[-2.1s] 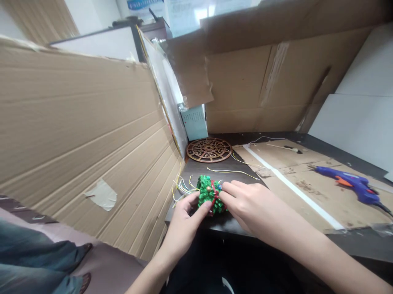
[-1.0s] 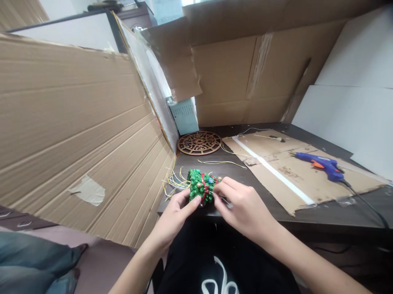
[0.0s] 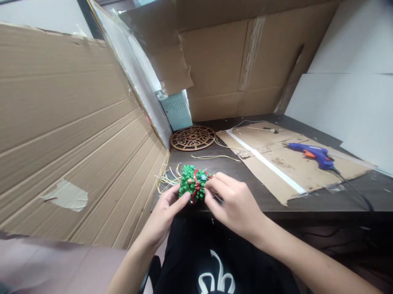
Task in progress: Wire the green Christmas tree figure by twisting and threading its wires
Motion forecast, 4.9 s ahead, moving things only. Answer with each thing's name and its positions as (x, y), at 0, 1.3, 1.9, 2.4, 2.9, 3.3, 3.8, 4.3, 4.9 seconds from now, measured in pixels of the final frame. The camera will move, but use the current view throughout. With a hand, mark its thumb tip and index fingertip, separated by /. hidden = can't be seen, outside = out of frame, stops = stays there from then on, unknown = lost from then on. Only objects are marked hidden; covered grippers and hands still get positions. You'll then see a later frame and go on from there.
green Christmas tree figure: (196, 185) (194, 186) (193, 188) (192, 187) (191, 185) (189, 189) (189, 190) (190, 191) (191, 185)
yellow and white wire pair: (215, 196) (211, 199) (209, 193) (208, 188) (218, 192) (212, 194) (200, 188) (205, 200) (212, 181)
left hand: (190, 193)/(192, 181) (192, 199)/(196, 186) (187, 192)/(185, 194) (196, 192)/(186, 192) (193, 188)/(187, 191) (193, 191)/(190, 192) (193, 194)/(183, 195) (191, 198)/(183, 198) (184, 188)/(174, 191)
right hand: (207, 191)/(205, 195) (205, 194)/(205, 201) (212, 191)/(206, 195) (205, 191)/(205, 189) (205, 200)/(197, 173) (202, 199)/(198, 195) (205, 197)/(200, 199) (199, 205)/(198, 197) (214, 206)/(200, 173)

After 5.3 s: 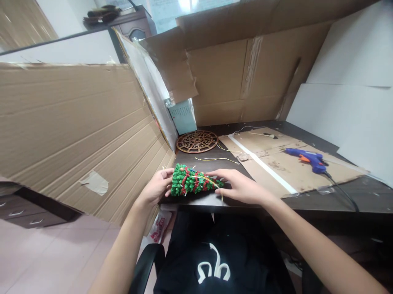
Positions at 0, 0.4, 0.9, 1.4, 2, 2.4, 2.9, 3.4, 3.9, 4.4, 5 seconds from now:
green Christmas tree figure: (192, 181) (194, 179) (194, 179) (195, 179) (198, 170) (195, 183) (197, 182) stops
yellow and white wire pair: (204, 178) (199, 172) (165, 177) (166, 181) hidden hidden hidden hidden hidden hidden hidden
yellow and white wire pair: (217, 159) (217, 159) (217, 159) (217, 159) (217, 159) (217, 159) (210, 162) (196, 222) (169, 217) (168, 210) (160, 204)
left hand: (185, 177)/(184, 176) (175, 175)/(170, 178) (154, 178)/(156, 180) (156, 185)/(155, 188) (187, 175)/(186, 169) (189, 163)/(188, 170) (175, 160)/(177, 168) (196, 217)/(195, 220) (189, 206)/(184, 223) (186, 207)/(187, 220) (179, 202)/(183, 203)
right hand: (216, 191)/(205, 175) (220, 185)/(212, 180) (219, 185)/(211, 178) (221, 185)/(212, 178) (218, 176)/(212, 174) (220, 157)/(222, 157) (218, 161)/(219, 163) (231, 205)/(235, 212) (205, 211)/(197, 214) (192, 212)/(195, 214) (188, 199)/(190, 206)

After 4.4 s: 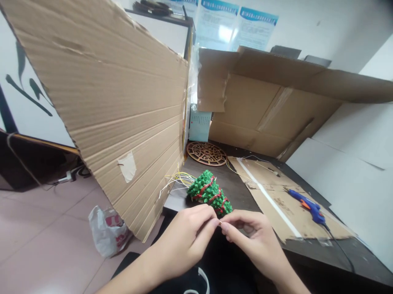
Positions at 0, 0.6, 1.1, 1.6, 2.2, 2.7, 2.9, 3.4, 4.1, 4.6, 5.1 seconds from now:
yellow and white wire pair: (220, 221) (212, 211) (219, 220) (212, 196) (203, 188) (205, 188) (205, 189) (207, 187) (288, 187) (266, 198) (248, 207)
left hand: (219, 221)/(216, 237) (209, 212)/(212, 215) (216, 215)/(207, 236) (203, 204)/(205, 216) (201, 208)/(201, 217) (201, 208)/(200, 217) (201, 209)/(201, 218) (196, 179)/(205, 178) (213, 192)/(211, 186) (218, 192)/(211, 192) (212, 192)/(206, 188)
right hand: (220, 228)/(219, 231) (218, 213)/(217, 220) (222, 225)/(219, 226) (220, 198)/(218, 201) (214, 186)/(214, 187) (216, 187)/(216, 188) (215, 187)/(215, 188) (210, 185)/(208, 185) (216, 185)/(215, 184) (239, 190)/(232, 175) (252, 200)/(248, 199)

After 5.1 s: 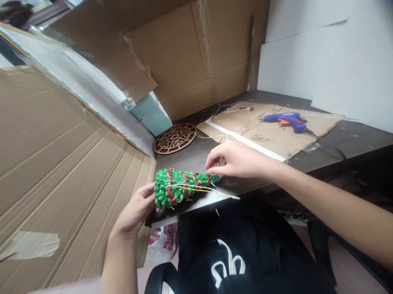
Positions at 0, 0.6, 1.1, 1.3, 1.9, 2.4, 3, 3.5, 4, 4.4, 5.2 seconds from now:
green Christmas tree figure: (181, 186) (181, 185) (182, 189) (182, 190) (182, 192) (184, 189) (193, 185) (189, 189) (192, 185) (188, 186) (187, 185)
yellow and white wire pair: (200, 189) (195, 203) (202, 190) (198, 177) (192, 192) (176, 186) (157, 191) (182, 186) (160, 193) hidden hidden
left hand: (167, 193)/(169, 187) (167, 188)/(164, 186) (169, 192)/(169, 190) (169, 193)/(167, 196) (163, 189)/(166, 184) (139, 201)/(142, 202) (140, 200)/(143, 196) (166, 200)/(173, 205) (155, 193)/(160, 195) (151, 195)/(156, 188) (166, 181)/(171, 191)
right hand: (212, 171)/(209, 172) (214, 190)/(209, 180) (217, 192)/(209, 185) (215, 192)/(209, 185) (205, 205)/(194, 181) (204, 198)/(197, 184) (211, 191)/(204, 178) (210, 193)/(202, 179) (210, 191)/(204, 178) (211, 195)/(201, 176) (211, 192)/(205, 179)

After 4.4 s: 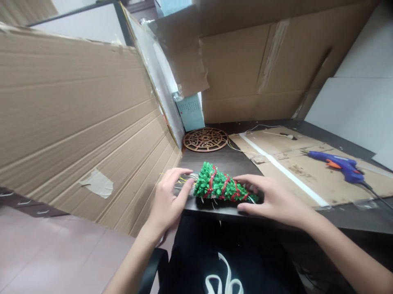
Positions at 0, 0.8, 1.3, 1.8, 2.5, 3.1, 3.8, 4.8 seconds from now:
green Christmas tree figure: (220, 185) (221, 184) (213, 187) (214, 186) (207, 184) (207, 184) (207, 184) (209, 187)
yellow and white wire pair: (235, 148) (235, 148) (234, 146) (220, 141) (226, 206) (233, 182) (232, 188) (233, 182)
left hand: (191, 180)/(195, 176) (208, 173)/(206, 183) (203, 159)/(194, 175) (196, 158)/(195, 162) (220, 203)/(223, 217) (185, 166)/(189, 172) (220, 191)/(225, 194) (188, 174)/(191, 167)
right hand: (242, 204)/(234, 182) (245, 200)/(240, 186) (238, 145)/(242, 146) (228, 146)/(228, 148) (232, 207)/(229, 211) (230, 185)/(230, 188) (229, 192)/(226, 195) (228, 186)/(229, 189)

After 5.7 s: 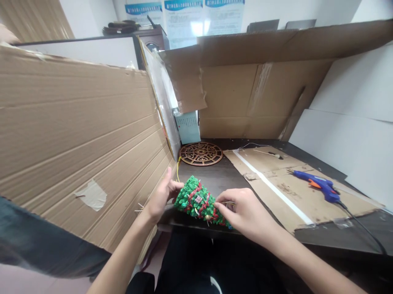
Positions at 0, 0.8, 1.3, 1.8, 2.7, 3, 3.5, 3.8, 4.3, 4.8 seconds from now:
yellow and white wire pair: (227, 203) (216, 194) (216, 193) (269, 219) (212, 189) (212, 189) hidden hidden hidden hidden
right hand: (220, 206)/(217, 211) (225, 200)/(215, 202) (228, 193)/(228, 201) (219, 190)/(217, 194) (217, 188)/(209, 183) (218, 187)/(209, 183) (214, 186)/(206, 183) (212, 184)/(207, 182) (209, 183)/(212, 186) (208, 183)/(211, 186)

